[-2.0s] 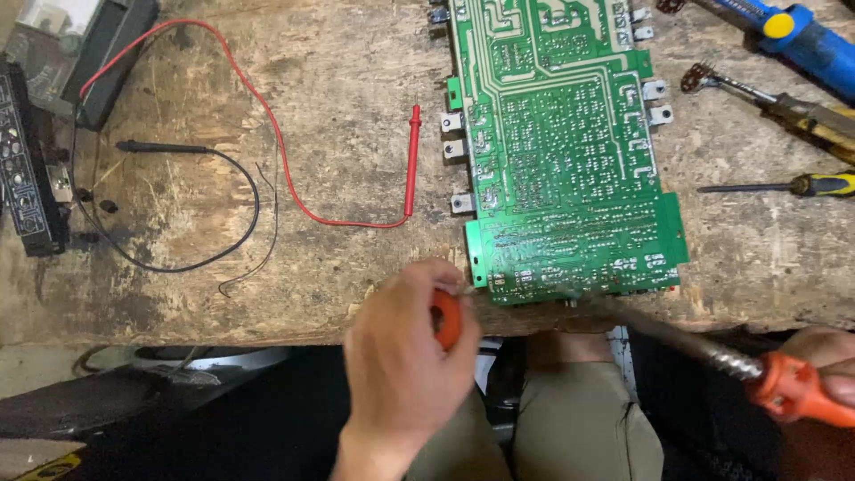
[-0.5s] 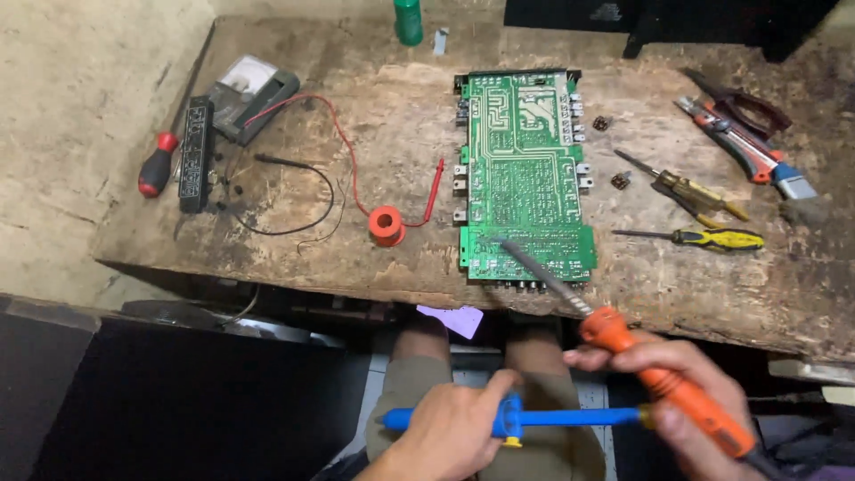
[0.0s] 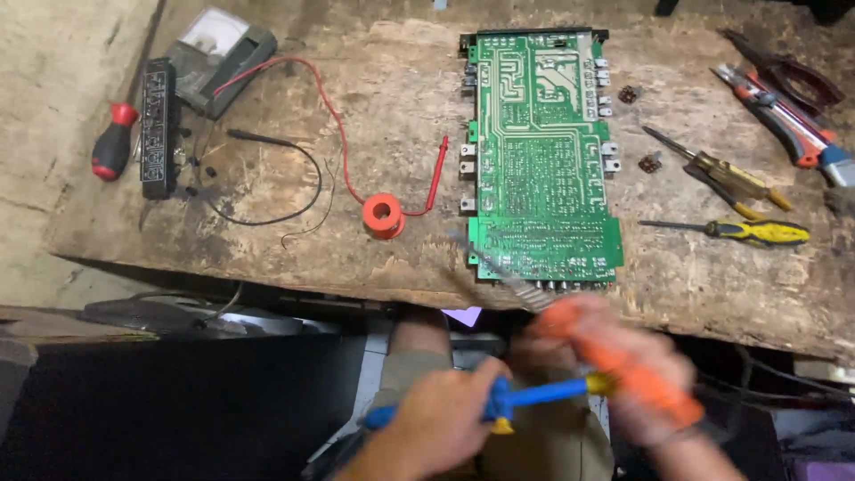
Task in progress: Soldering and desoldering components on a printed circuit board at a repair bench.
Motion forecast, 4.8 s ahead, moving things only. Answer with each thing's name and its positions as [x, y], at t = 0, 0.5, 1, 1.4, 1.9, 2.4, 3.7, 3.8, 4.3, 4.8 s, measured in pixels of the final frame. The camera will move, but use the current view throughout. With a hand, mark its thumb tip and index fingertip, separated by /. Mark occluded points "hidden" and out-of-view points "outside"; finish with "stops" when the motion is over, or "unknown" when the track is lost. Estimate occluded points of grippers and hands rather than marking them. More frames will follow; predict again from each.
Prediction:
orange solder spool: [383, 215] [383, 215] [383, 215] [383, 215] [383, 215] [383, 215] [391, 211] [375, 227] [540, 362] [497, 360]
orange soldering iron: [581, 327] [646, 277] [643, 271] [642, 260] [640, 257] [738, 283] [779, 287] [727, 290] [584, 331] [595, 333]
blue desoldering pump: [501, 398] [326, 249] [345, 253] [348, 257] [374, 265] [302, 302] hidden hidden hidden hidden
left hand: [492, 428]/[502, 381] [307, 284]/[332, 197] [329, 294]/[352, 209] [337, 303]/[355, 209] [381, 320]/[378, 223] [281, 362]/[301, 253] [396, 195]/[387, 176] [388, 209]/[373, 189] [555, 345]/[544, 327] [522, 353]/[525, 342]
right hand: [586, 340]/[554, 326] [687, 282]/[654, 267] [686, 273]/[655, 259] [681, 257]/[650, 243] [680, 254]/[649, 239] [785, 289]/[773, 275] [738, 323]/[764, 311] [692, 325]/[710, 314] [567, 363]/[579, 354] [573, 362]/[589, 358]

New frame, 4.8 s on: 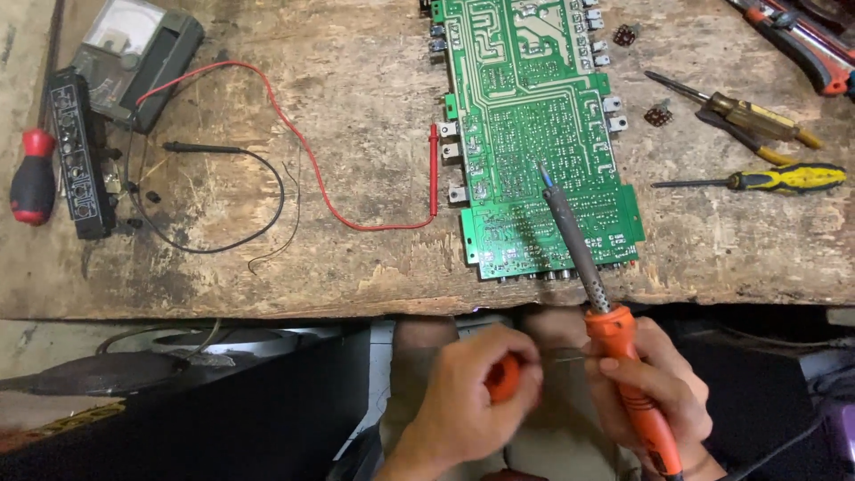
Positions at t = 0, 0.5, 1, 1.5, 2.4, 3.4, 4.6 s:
orange solder spool: [504, 377] [448, 324] [455, 319] [455, 316] [450, 317] [446, 318] [339, 201]
orange soldering iron: [615, 338] [576, 410] [573, 407] [572, 407] [583, 414] [581, 408] [739, 355]
left hand: [533, 372]/[534, 359] [462, 288]/[461, 291] [470, 285]/[467, 285] [470, 283]/[469, 286] [468, 281]/[465, 281] [465, 285]/[460, 284] [375, 187]/[312, 157]
right hand: [592, 375]/[611, 370] [576, 451]/[569, 426] [572, 450]/[567, 424] [563, 445]/[556, 429] [579, 450]/[573, 439] [589, 453]/[570, 435] [771, 379]/[737, 356]

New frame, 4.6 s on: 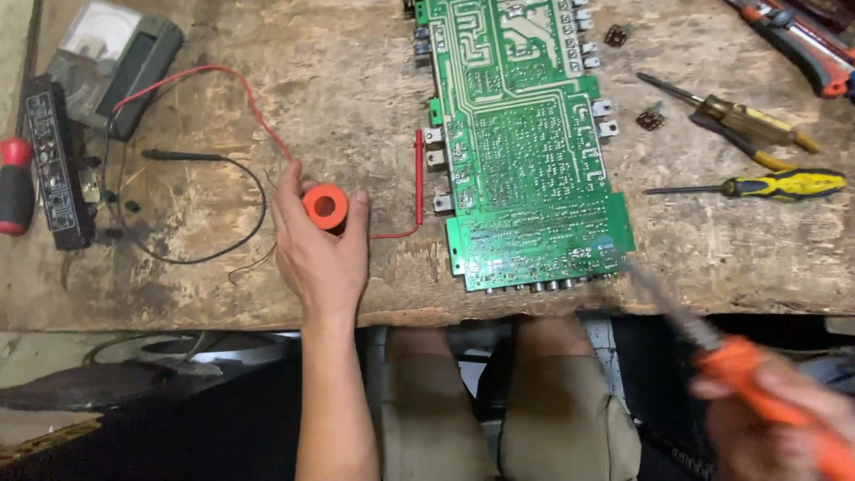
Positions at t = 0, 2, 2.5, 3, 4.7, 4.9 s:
orange soldering iron: [737, 367] outside outside hidden hidden hidden
right hand: [770, 392]/[735, 366] outside [741, 90]/[703, 75] [688, 127]/[712, 108] unknown

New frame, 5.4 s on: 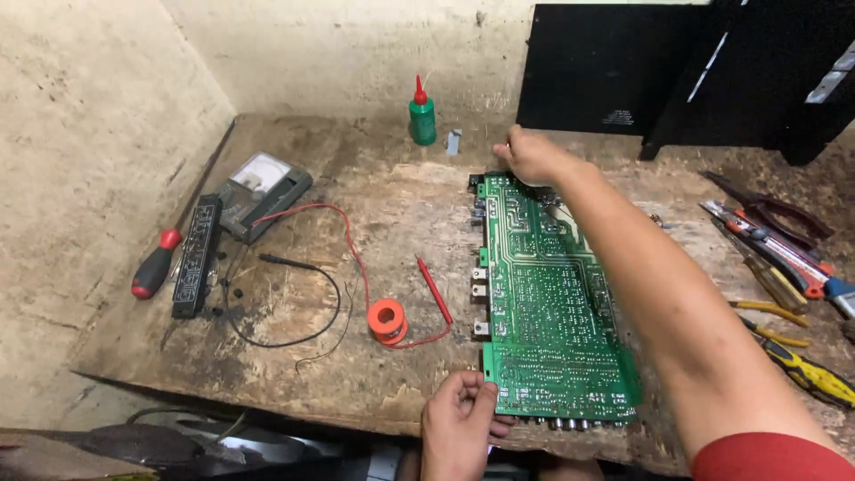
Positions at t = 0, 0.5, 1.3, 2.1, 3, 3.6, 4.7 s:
green circuit board: [548, 291] [546, 250] [565, 281] stops
small potentiometer: hidden hidden hidden [647, 388] [628, 382] [639, 378] [628, 383]
left hand: [491, 386]/[490, 390] [611, 378]/[595, 375] [654, 406]/[645, 398] [530, 401]/[506, 368] [523, 398]/[501, 367] [528, 397]/[500, 364] [566, 411]/[549, 369]
right hand: [493, 146]/[510, 144] [582, 86]/[569, 106] [655, 154]/[662, 152] [655, 407]/[655, 379] [635, 378]/[627, 373] [649, 377]/[636, 370] [645, 379]/[634, 370]

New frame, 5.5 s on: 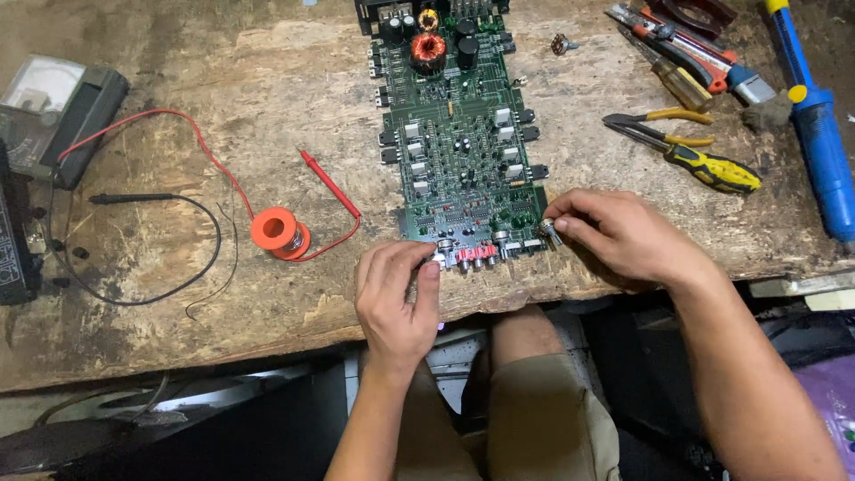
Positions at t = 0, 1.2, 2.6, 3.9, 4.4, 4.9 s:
green circuit board: [457, 131] [457, 131] [457, 131] [457, 131] [462, 135] outside
left hand: [434, 262]/[435, 250] [429, 264]/[435, 252] [473, 264]/[462, 239] [488, 280]/[471, 254] [501, 286]/[472, 258] outside
right hand: [558, 219]/[549, 220] [546, 230]/[550, 229] [544, 235]/[545, 226] [557, 233]/[548, 225] [561, 224]/[551, 227] [737, 143]/[630, 152]

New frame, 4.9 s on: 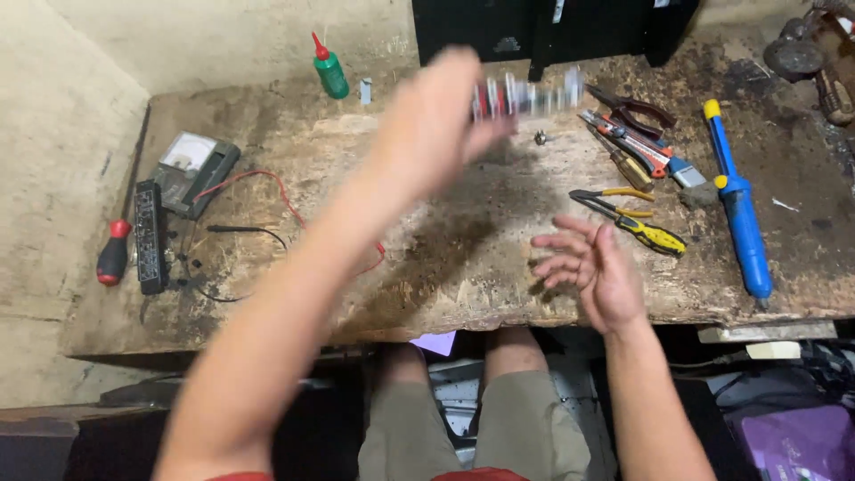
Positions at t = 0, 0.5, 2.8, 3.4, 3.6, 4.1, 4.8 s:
green circuit board: [514, 98] [450, 119] [454, 186] stops
orange solder spool: [327, 260] [327, 260] [321, 270] [417, 305] [431, 315] [372, 293] [367, 299]
orange soldering iron: hidden hidden hidden [434, 251] [433, 255] [494, 198] [501, 235]
left hand: [513, 123]/[480, 88] [383, 1]/[343, 56] [336, 266]/[299, 255] [422, 306]/[402, 282] [436, 314]/[420, 288] [377, 275]/[374, 272] [375, 283]/[377, 282]
right hand: [609, 222]/[554, 222] [559, 166]/[547, 174] unknown

